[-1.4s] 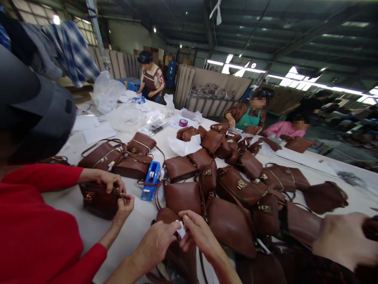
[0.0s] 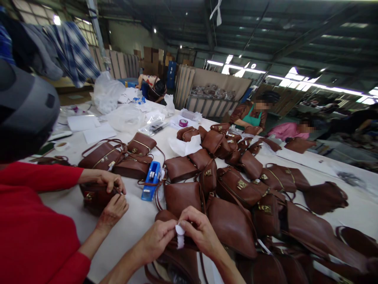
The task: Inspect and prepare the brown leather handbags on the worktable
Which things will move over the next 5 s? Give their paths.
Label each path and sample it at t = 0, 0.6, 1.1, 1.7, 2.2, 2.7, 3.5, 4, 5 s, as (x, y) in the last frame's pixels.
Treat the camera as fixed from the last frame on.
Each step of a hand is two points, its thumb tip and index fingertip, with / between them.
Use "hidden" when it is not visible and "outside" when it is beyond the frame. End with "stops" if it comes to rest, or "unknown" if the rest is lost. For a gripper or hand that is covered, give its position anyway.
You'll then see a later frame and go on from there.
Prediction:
brown leather handbag with strap: (179, 254) (179, 253) (184, 257) (184, 261) (182, 259) (187, 267) (165, 257) (170, 274) (172, 277)
white ribbed strap tie: (180, 235) (180, 227) (185, 228) (178, 213) (193, 231) (184, 237) (144, 200) (168, 252) (169, 268)
left hand: (177, 229)/(176, 239) (178, 232)/(181, 240) (186, 243)/(184, 248) (183, 229)/(182, 239) (151, 245)/(158, 228) (165, 254)/(175, 247) (148, 226)/(147, 227) (146, 255)/(152, 260) (160, 266)/(164, 279)
right hand: (180, 220)/(180, 229) (182, 208)/(182, 217) (183, 207)/(184, 216) (183, 227)/(184, 208) (198, 260)/(193, 253) (192, 272)/(192, 268) (185, 251)/(178, 248) (179, 249)/(174, 252) (184, 260)/(177, 258)

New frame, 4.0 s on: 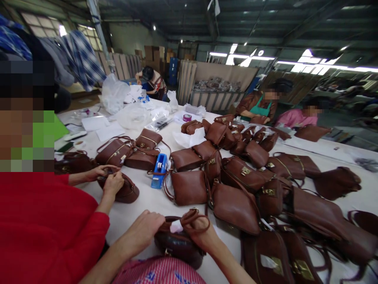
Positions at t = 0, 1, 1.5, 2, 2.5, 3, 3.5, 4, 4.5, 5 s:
brown leather handbag with strap: (179, 242) (181, 244) (181, 242) (175, 244) (171, 239) (171, 242) (173, 242) (178, 245) (174, 238) (166, 237)
white ribbed strap tie: (177, 226) (178, 237) (186, 232) (184, 232) (181, 226) (179, 229) (177, 232) (182, 224) (154, 207) (132, 195)
left hand: (158, 227)/(163, 231) (170, 235)/(174, 245) (177, 231)/(178, 235) (178, 231)/(184, 232) (160, 228)/(170, 230) (166, 225)/(169, 233) (166, 235)/(168, 230) (170, 225)/(172, 229) (157, 212)/(157, 213) (137, 197)/(139, 196)
right hand: (187, 224)/(183, 227) (191, 232)/(185, 231) (191, 231)/(183, 226) (191, 244)/(184, 239) (187, 242)/(180, 247) (181, 236)/(167, 222) (181, 228)/(177, 231) (196, 240)/(189, 222) (194, 228)/(186, 221) (177, 242)/(171, 243)

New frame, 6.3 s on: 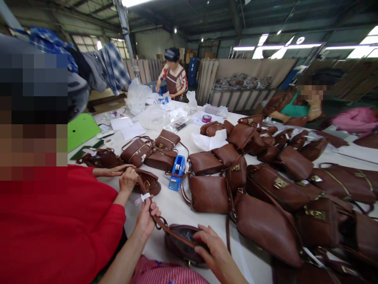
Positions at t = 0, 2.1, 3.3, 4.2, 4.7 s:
brown leather handbag with strap: (185, 245) (220, 260) (204, 253) (214, 255) (212, 250)
white ribbed strap tie: (146, 196) (212, 243) (211, 250) hidden hidden
left hand: (151, 195)/(153, 197) (199, 223)/(198, 230) (187, 242)/(191, 220) (225, 269)/(225, 261) (216, 253)/(217, 255)
right hand: (199, 250)/(193, 241) outside/(235, 259) (232, 270)/(224, 260) (237, 283)/(224, 253) (232, 276)/(228, 270)

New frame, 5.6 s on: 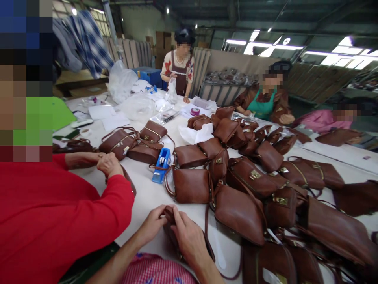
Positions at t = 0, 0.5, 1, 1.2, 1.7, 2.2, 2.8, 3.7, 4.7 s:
brown leather handbag with strap: (179, 237) (187, 242) (187, 246) (187, 246) (189, 244) (195, 247) (197, 248) (202, 248) (203, 247)
white ribbed strap tie: hidden hidden hidden hidden hidden hidden hidden (202, 245) (202, 236)
left hand: (168, 219)/(175, 209) (184, 240)/(183, 216) (185, 245)/(182, 219) (179, 242)/(182, 226) (180, 238)/(177, 230) (180, 242)/(186, 238) (191, 243)/(200, 245) (196, 259)/(194, 257) (196, 248)/(197, 249)
right hand: (176, 227)/(173, 208) (189, 237)/(184, 233) (189, 239)/(181, 231) (191, 240)/(182, 234) (188, 240)/(184, 242) (190, 237)/(186, 239) (194, 247)/(189, 242) (232, 274)/(230, 273) (228, 250)/(229, 254)

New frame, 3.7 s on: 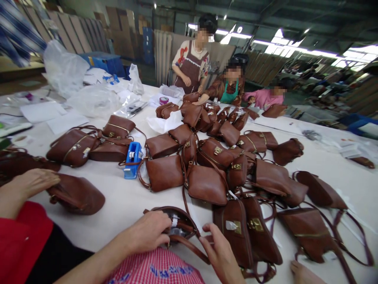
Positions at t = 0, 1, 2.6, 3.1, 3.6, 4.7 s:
brown leather handbag with strap: (174, 226) (174, 224) (161, 222) (174, 223) (173, 216) (177, 218)
white ribbed strap tie: (174, 222) (175, 215) hidden hidden hidden (180, 211)
left hand: (169, 237)/(167, 235) (170, 227)/(171, 227) unknown
right hand: (201, 236)/(201, 236) (193, 219)/(195, 221) (187, 230)/(185, 230) (170, 217)/(162, 215) (182, 211)/(180, 209) (197, 220)/(195, 221)

